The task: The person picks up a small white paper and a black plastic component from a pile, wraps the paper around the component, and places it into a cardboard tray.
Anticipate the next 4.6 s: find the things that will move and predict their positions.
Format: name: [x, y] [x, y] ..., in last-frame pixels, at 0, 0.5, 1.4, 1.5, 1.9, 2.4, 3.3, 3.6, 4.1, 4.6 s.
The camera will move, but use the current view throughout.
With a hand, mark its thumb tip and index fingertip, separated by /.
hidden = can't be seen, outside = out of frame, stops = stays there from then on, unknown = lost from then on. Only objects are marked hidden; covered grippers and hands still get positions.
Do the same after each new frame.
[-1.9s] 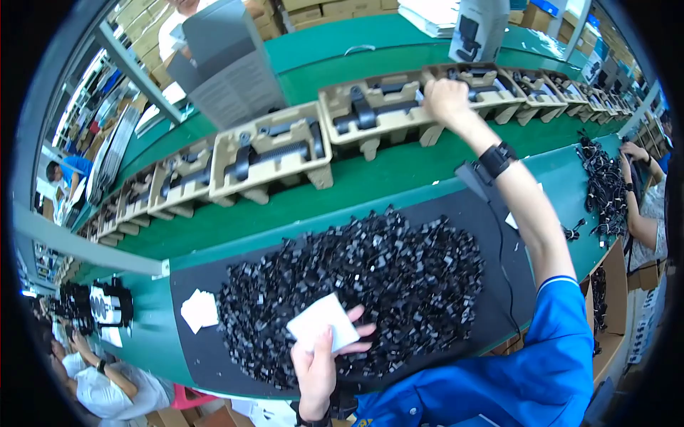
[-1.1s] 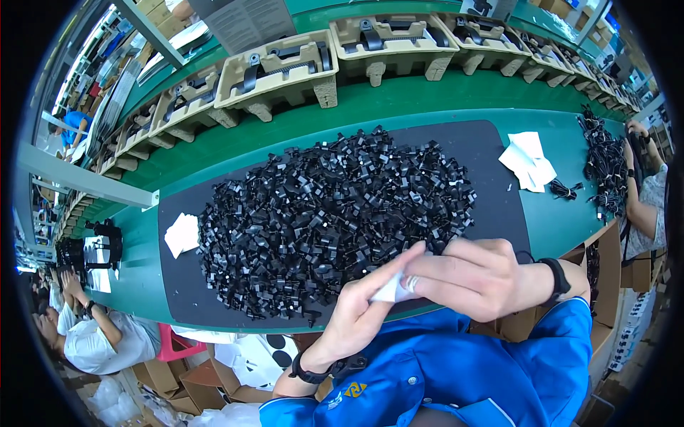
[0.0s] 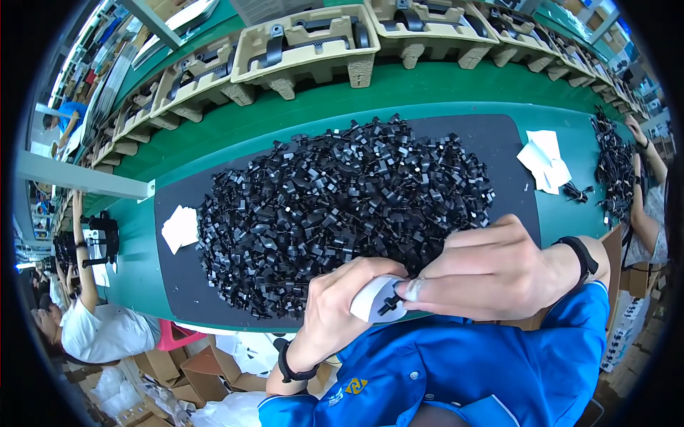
white paper pouch: [376, 300] [421, 294] [420, 269] [416, 262] [423, 280] [398, 28] [448, 36] stops
stack of white paper pouches: [180, 228] [180, 228] [180, 228] [180, 228] [180, 228] [180, 228] [205, 220] [201, 223] [293, 307] [387, 260]
left hand: [395, 291]/[397, 269] [422, 295]/[436, 274] [404, 263]/[424, 231] [408, 262]/[421, 231] [406, 271]/[402, 243] [171, 291]/[199, 268] [202, 244]/[174, 194] [200, 242]/[167, 197] [265, 358]/[244, 233] [418, 289]/[413, 247]
right hand: [438, 300]/[430, 282] [463, 302]/[438, 284] [460, 256]/[452, 248] [465, 262]/[458, 258] [435, 276]/[436, 256] [396, 25]/[409, 27] [489, 140]/[489, 130] [497, 129]/[497, 120] [375, 333]/[336, 286] [412, 277]/[417, 256]

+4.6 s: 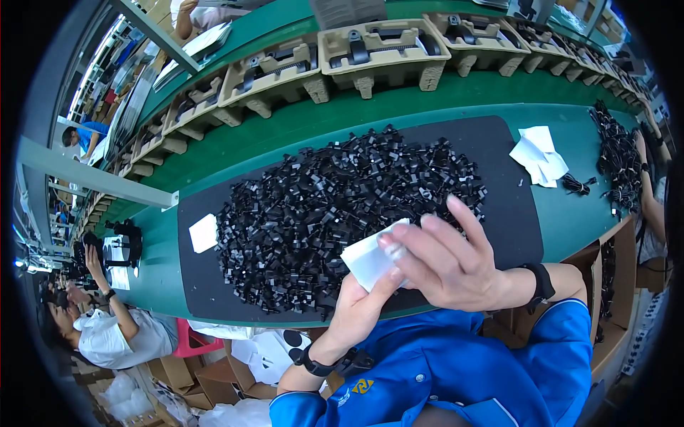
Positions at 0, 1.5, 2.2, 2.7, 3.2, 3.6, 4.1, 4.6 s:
stack of white paper pouches: [375, 256] [381, 251] [379, 285] [391, 289] [341, 292] [378, 289] [391, 288] [338, 270]
left hand: [401, 281]/[400, 244] [389, 267]/[397, 239] [392, 298]/[389, 264] [410, 329]/[414, 287] [377, 309]/[363, 266] [403, 291]/[396, 246] [411, 296]/[387, 228] [380, 275]/[324, 218]
right hand: [395, 269]/[392, 245] [405, 274]/[397, 252] [413, 294]/[401, 279] [423, 310]/[412, 306] [425, 214]/[427, 208] [414, 298]/[412, 280] [438, 297]/[431, 283] [412, 264]/[398, 238]

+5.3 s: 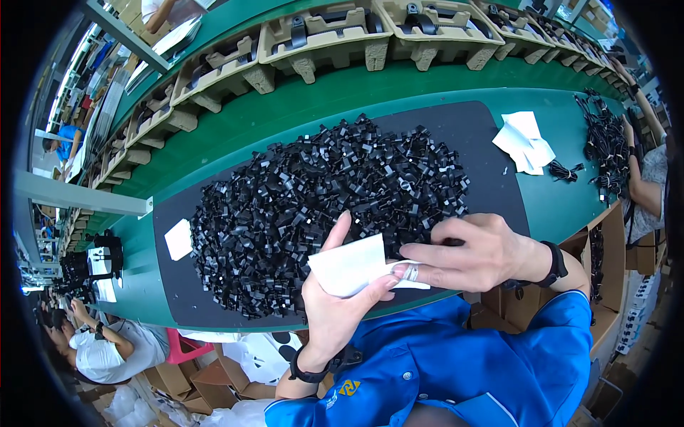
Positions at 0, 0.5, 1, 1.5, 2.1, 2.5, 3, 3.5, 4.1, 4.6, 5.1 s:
stack of white paper pouches: [348, 266] [356, 261] [215, 272] [249, 255] [331, 243] [342, 275] [299, 301] [271, 298] [316, 277] [334, 272] [334, 279]
white paper pouch: [409, 276] [406, 257] [387, 23] [386, 16] [370, 14] stops
black plastic component: hidden hidden hidden hidden hidden hidden hidden hidden [354, 215] [328, 296] hidden
left hand: [391, 280]/[344, 220] [400, 270]/[348, 206] [240, 259]/[214, 241] [261, 248]/[250, 226] [346, 253]/[360, 224] [358, 291]/[365, 261] [331, 317]/[312, 270] [306, 303]/[284, 267] [346, 292]/[331, 254] [361, 288]/[347, 242] [357, 297]/[355, 247]
right hand: [436, 265]/[417, 260] [425, 260]/[419, 251] [401, 39]/[414, 40] [397, 12]/[399, 18] [349, 277]/[333, 222] [353, 312]/[351, 286] [328, 263]/[321, 240] [328, 216]/[330, 203] [349, 204]/[344, 219] [359, 295]/[346, 273] [383, 296]/[342, 285]

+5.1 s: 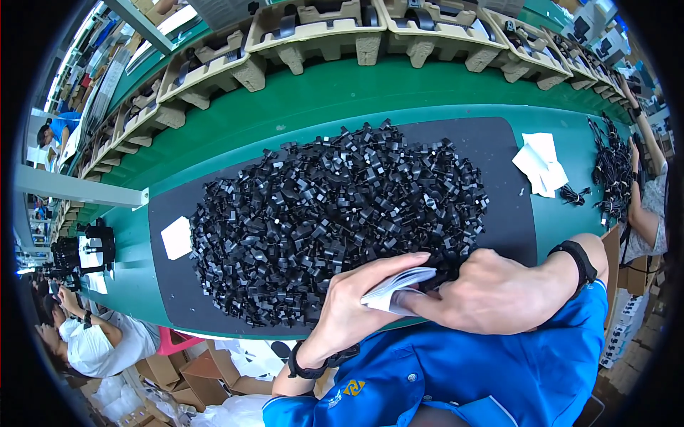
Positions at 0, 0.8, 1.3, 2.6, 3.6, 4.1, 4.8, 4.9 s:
stack of white paper pouches: [395, 289] [361, 301] [360, 268] [251, 266] [344, 324] [300, 318] [349, 306] [356, 311]
white paper pouch: hidden [427, 311] [436, 286] [389, 3] [374, 15] hidden hidden hidden
left hand: [414, 307]/[419, 256] [399, 309]/[360, 246] [410, 281]/[355, 218] [264, 268]/[261, 233] [360, 317]/[369, 290] [338, 332]/[320, 276] [376, 317]/[363, 259] [381, 321]/[376, 266]
right hand: [446, 305]/[408, 295] [429, 304]/[423, 284] [448, 276]/[434, 263] [395, 5]/outside [367, 351]/[366, 333] [382, 222]/[387, 205] [391, 329]/[372, 317] [392, 352]/[379, 332]

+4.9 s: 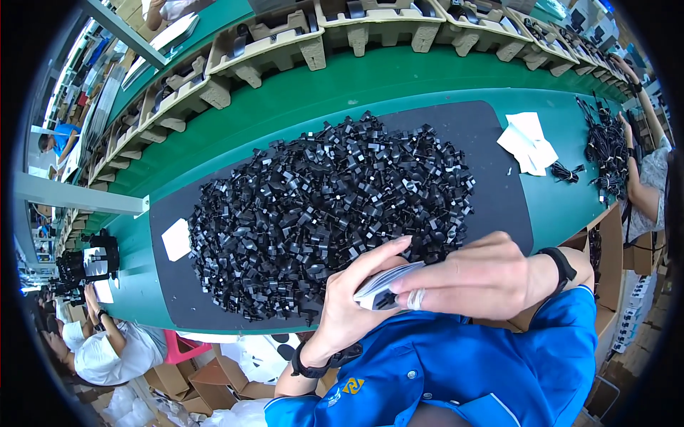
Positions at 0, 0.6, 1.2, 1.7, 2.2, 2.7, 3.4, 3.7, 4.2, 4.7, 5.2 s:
stack of white paper pouches: [385, 286] [375, 286] [356, 285] [363, 257] [363, 249] [358, 259] [211, 279] [263, 258] [355, 249] [360, 312] [318, 298]
white paper pouch: hidden hidden [397, 283] [425, 261] [427, 249] [408, 269] [363, 14] hidden hidden hidden hidden
left hand: [409, 296]/[402, 236] [397, 288]/[381, 223] [395, 288]/[319, 213] [399, 264]/[357, 209] [402, 255]/[357, 201] [385, 259]/[341, 203] [218, 267]/[210, 247] [264, 259]/[282, 230] [374, 262]/[369, 218] [385, 310]/[392, 270] [348, 297]/[325, 249]
right hand: [431, 312]/[415, 293] [426, 297]/[397, 285] [438, 288]/[424, 275] [438, 253]/[428, 238] [453, 245]/[438, 229] [413, 261]/[418, 242] [365, 1]/[369, 6] [305, 223]/[285, 164] [382, 285]/[378, 250] [398, 338]/[394, 315] [349, 208]/[352, 193]

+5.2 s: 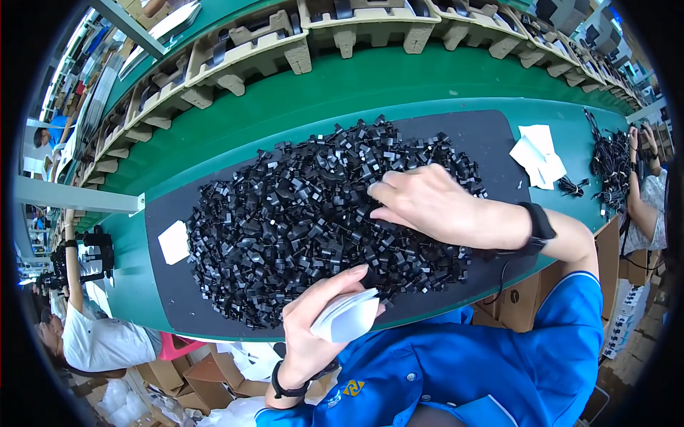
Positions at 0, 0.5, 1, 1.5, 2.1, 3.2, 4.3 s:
stack of white paper pouches: [346, 315] [357, 300] [377, 300] [383, 303] [382, 319] [348, 297] [380, 291]
black plastic component: hidden [402, 273] [397, 312] hidden hidden hidden hidden
left hand: [376, 312]/[357, 265] [382, 299]/[364, 248] [403, 303]/[377, 241] [403, 298]/[385, 236] [411, 322]/[372, 239] [392, 300]/[331, 235] [404, 289]/[375, 239]
right hand: [381, 218]/[384, 201] [433, 281]/[420, 260] [452, 332]/[432, 312] [450, 315]/[417, 302] [458, 322]/[426, 306] [441, 293]/[432, 275] [421, 296]/[424, 280]

